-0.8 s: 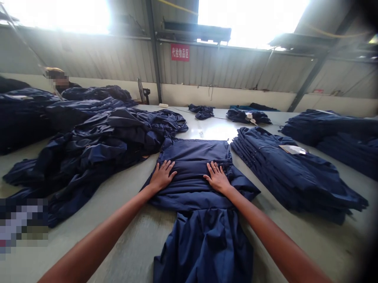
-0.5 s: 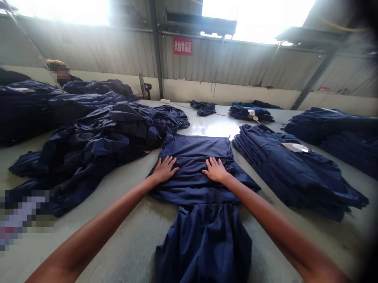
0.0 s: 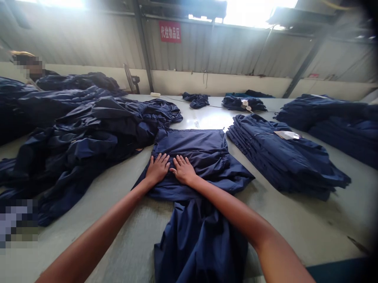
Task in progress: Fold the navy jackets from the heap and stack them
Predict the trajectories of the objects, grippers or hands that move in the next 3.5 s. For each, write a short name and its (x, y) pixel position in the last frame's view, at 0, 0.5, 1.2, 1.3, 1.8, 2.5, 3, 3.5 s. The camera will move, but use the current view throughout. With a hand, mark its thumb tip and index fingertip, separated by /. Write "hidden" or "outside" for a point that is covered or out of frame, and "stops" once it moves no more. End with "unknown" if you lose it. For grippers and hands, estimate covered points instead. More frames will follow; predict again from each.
navy hooded jacket: (194, 189) (193, 187) (195, 185) (194, 184) (193, 180) (191, 169) stops
left hand: (168, 165)/(170, 158) (168, 164)/(170, 157) (171, 162)/(172, 155) (171, 160)/(171, 153) (170, 157)/(171, 151) (170, 160)/(170, 154) (157, 222)/(166, 216) (162, 224)/(164, 225)
right hand: (170, 170)/(174, 159) (211, 167)/(212, 156) (205, 161)/(205, 155) (204, 160)/(204, 153) (203, 156)/(203, 151) (213, 155)/(212, 151) (231, 210)/(222, 204) (230, 216)/(222, 215)

